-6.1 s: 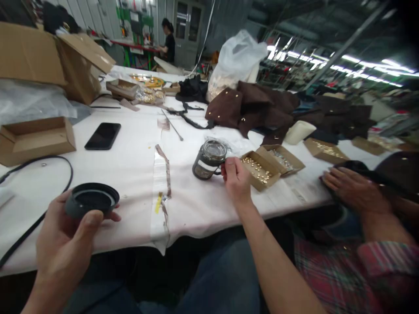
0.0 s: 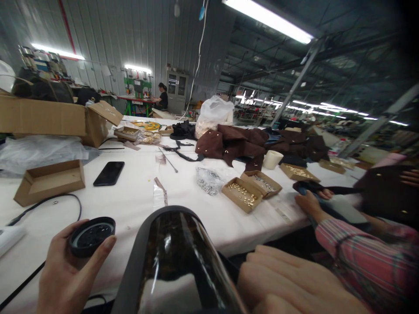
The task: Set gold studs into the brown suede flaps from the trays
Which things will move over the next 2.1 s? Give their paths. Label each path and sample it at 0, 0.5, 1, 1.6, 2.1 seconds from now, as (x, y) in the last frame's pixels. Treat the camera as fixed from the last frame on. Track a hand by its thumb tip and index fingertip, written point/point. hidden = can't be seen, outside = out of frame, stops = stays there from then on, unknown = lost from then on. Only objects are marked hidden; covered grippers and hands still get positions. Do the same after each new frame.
round black mug lid with silver top: hidden hidden (153, 244) (178, 215) (170, 219)

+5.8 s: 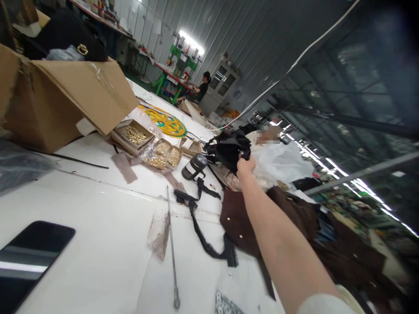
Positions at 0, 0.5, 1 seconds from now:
bundle of black fabric straps: (229, 150) (280, 158) hidden
right hand: (242, 155)/(242, 153) (332, 171)/(329, 165) unknown

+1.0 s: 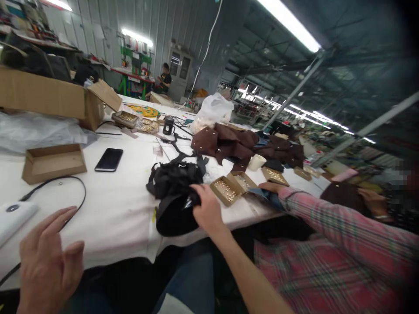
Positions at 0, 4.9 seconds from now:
bundle of black fabric straps: (177, 194) (173, 179)

